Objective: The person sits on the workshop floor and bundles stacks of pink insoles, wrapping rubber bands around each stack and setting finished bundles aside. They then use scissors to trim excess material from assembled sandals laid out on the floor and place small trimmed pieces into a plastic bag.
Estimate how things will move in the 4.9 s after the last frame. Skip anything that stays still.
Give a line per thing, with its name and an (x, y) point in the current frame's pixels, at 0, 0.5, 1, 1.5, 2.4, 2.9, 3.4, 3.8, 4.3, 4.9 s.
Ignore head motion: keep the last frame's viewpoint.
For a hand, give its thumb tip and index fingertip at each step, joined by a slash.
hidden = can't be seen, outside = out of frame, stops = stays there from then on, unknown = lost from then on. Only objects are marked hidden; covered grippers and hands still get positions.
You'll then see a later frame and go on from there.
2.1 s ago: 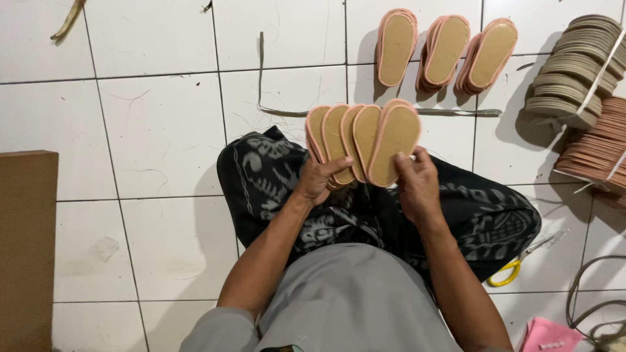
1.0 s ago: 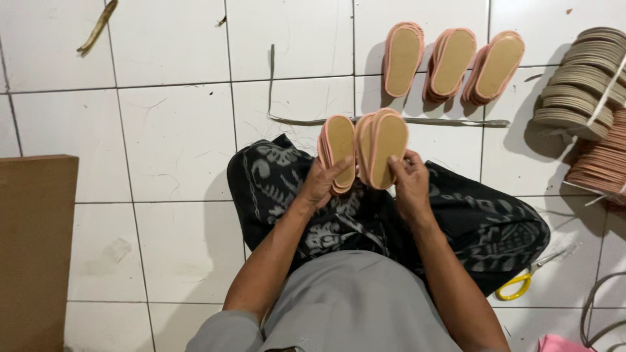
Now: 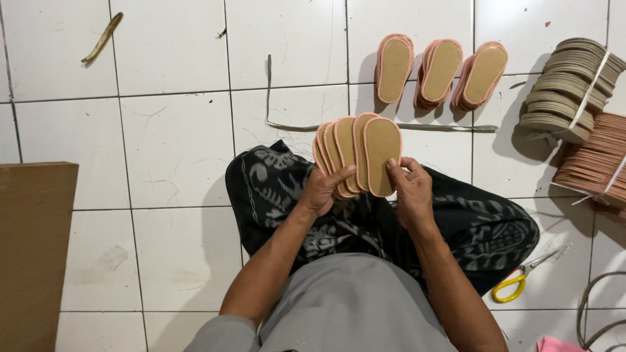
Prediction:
stack of pink and tan insoles: (359, 155) (362, 161) (373, 160) (427, 154) (387, 161) (379, 153) (378, 135) (390, 143) (390, 126) (423, 137)
left hand: (349, 168)/(353, 155) (349, 165)/(355, 153) (329, 156)/(349, 150) (333, 156)/(340, 146) (370, 150)/(364, 150) (353, 157)/(345, 152) (373, 149)/(367, 138) (384, 159)/(382, 122) (363, 147)/(363, 115) (396, 99)/(376, 81)
right hand: (392, 162)/(390, 158) (384, 166)/(383, 157) (399, 167)/(402, 153) (429, 160)/(431, 148) (395, 162)/(389, 157) (403, 163)/(416, 154) (376, 166)/(385, 142) (385, 162)/(396, 133) (388, 149)/(403, 122) (420, 148)/(427, 134)

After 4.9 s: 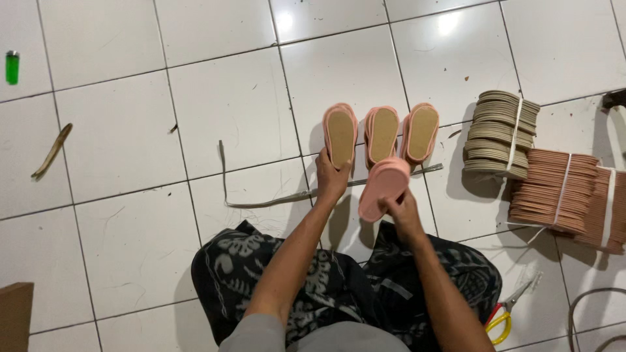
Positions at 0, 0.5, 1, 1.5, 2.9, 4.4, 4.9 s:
stack of pink and tan insoles: (384, 188) (344, 191) (314, 205) (319, 217) (301, 184) (304, 180) (304, 180)
stack of pink and tan insoles: (340, 135) (345, 125) (345, 125) (345, 125) (345, 125) (345, 125) (345, 119)
long grey tying strap: (307, 195) (301, 185) (263, 196) (263, 196) (263, 196) (290, 185) (272, 181)
left hand: (352, 157)/(330, 142) (298, 186)/(297, 180) (319, 195)/(317, 169) (323, 209)/(318, 184) (298, 177)/(289, 166) (295, 182)/(291, 185) (279, 181)/(269, 175)
right hand: (384, 199)/(388, 183) (351, 210)/(358, 181) (327, 216)/(339, 184) (330, 224)/(336, 193) (330, 173)/(335, 162) (330, 178)/(335, 178) (345, 134)/(362, 130)

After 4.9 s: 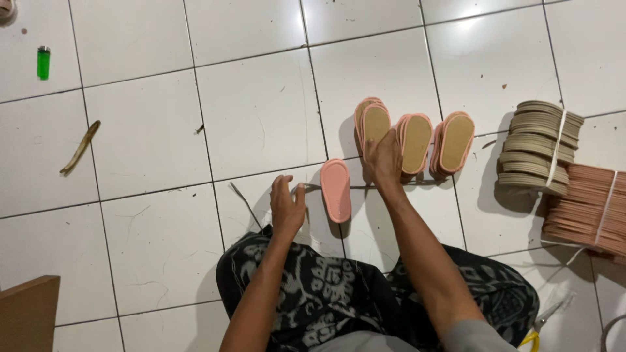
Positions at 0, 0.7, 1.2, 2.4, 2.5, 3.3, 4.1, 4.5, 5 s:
stack of pink and tan insoles: (374, 125) (357, 126) (336, 183) (334, 216) (319, 218) (324, 221) (325, 222) stops
left hand: (301, 185)/(291, 178) (290, 189)/(280, 181) (333, 203)/(330, 176) (338, 228)/(337, 206) (332, 228)/(335, 210) (325, 228)/(333, 212) (320, 222)/(332, 212) (337, 226)/(344, 215) (323, 219)/(332, 209)
right hand: (371, 139)/(388, 135) (349, 137)/(381, 118) (352, 190)/(353, 176) (367, 231)/(364, 223) (382, 217)/(378, 209) (392, 211)/(390, 209) (382, 221)/(387, 213) (384, 218)/(382, 213) (382, 219)/(387, 210)

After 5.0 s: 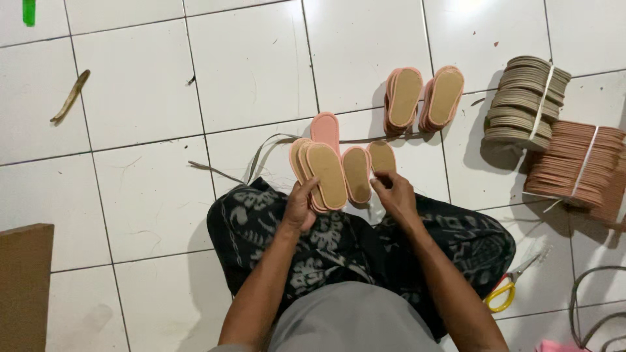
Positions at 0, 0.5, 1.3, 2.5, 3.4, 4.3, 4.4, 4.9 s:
stack of pink and tan insoles: (320, 175) (320, 177) (334, 180) (328, 184) (368, 171) (377, 170) (373, 172) (381, 162)
left hand: (314, 177)/(323, 168) (311, 176)/(332, 171) (322, 175)/(343, 170) (311, 173)/(337, 169) (364, 187)/(338, 179) (360, 177)/(364, 170) (357, 176)/(364, 170) (382, 177)/(376, 141)
right hand: (372, 179)/(377, 171) (399, 165)/(399, 160) (400, 173)/(400, 169) (391, 169)/(391, 165) (377, 171)/(399, 164) (367, 190)/(388, 170) (373, 187)/(384, 168) (378, 184)/(389, 151)

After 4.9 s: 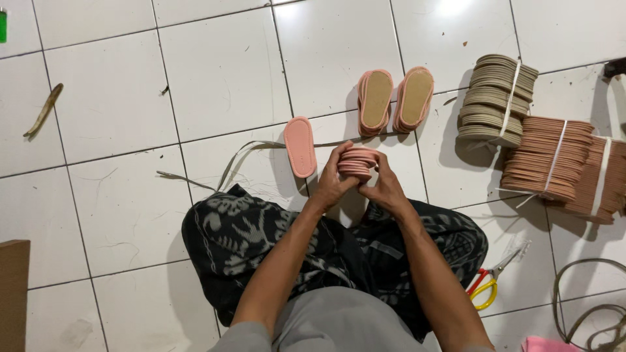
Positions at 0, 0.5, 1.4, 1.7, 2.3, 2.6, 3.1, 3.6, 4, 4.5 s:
stack of pink and tan insoles: (357, 164) (357, 167) (303, 149) (301, 141) (298, 142) (299, 136) stops
stack of pink and tan insoles: (376, 101) (376, 101) (376, 101) (376, 101) (376, 101) (376, 101) (371, 100) (358, 99) (327, 188) (324, 200)
left hand: (360, 179)/(352, 143) (350, 191)/(334, 162) (291, 154)/(283, 146) (309, 146)/(290, 141) (292, 148)/(282, 144) (268, 161)/(263, 149) (251, 179)/(249, 169) (277, 182)/(274, 169) (332, 197)/(351, 176) (323, 198)/(336, 177)
right hand: (358, 185)/(367, 152) (366, 187)/(375, 165) (315, 156)/(321, 141) (319, 149)/(326, 126) (329, 140)/(335, 130) (383, 123)/(397, 124) (364, 114)/(382, 122) (361, 119)/(373, 117) (352, 203)/(368, 183) (380, 181)/(377, 175)

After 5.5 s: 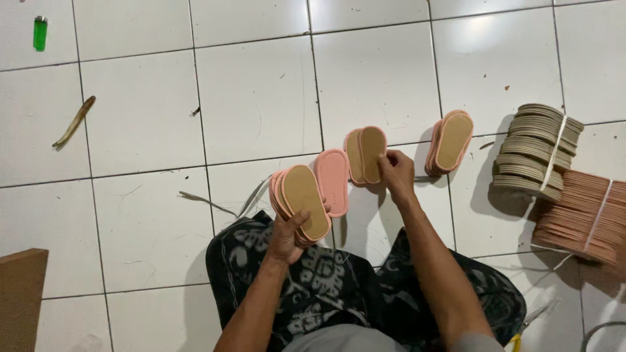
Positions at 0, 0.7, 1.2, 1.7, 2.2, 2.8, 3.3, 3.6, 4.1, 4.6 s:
stack of pink and tan insoles: (300, 202) (324, 199) (312, 202) (313, 200) (306, 205) (314, 206) (325, 206) (315, 205) (324, 203) (318, 208)
left hand: (307, 211)/(311, 191) (328, 211)/(328, 188) (305, 203)/(314, 189) (318, 201)/(323, 185) (296, 201)/(316, 189) (300, 204)/(320, 193) (323, 207)/(324, 189) (319, 207)/(320, 185) (315, 202)/(325, 188) (310, 201)/(329, 190)
right hand: (379, 152)/(380, 151) (354, 208)/(351, 197) (379, 163)/(390, 153) (394, 173)/(398, 165) (383, 160)/(397, 149) (378, 165)/(397, 148) (354, 217)/(352, 209) (404, 171)/(403, 165) (372, 204)/(367, 197) (398, 176)/(399, 170)

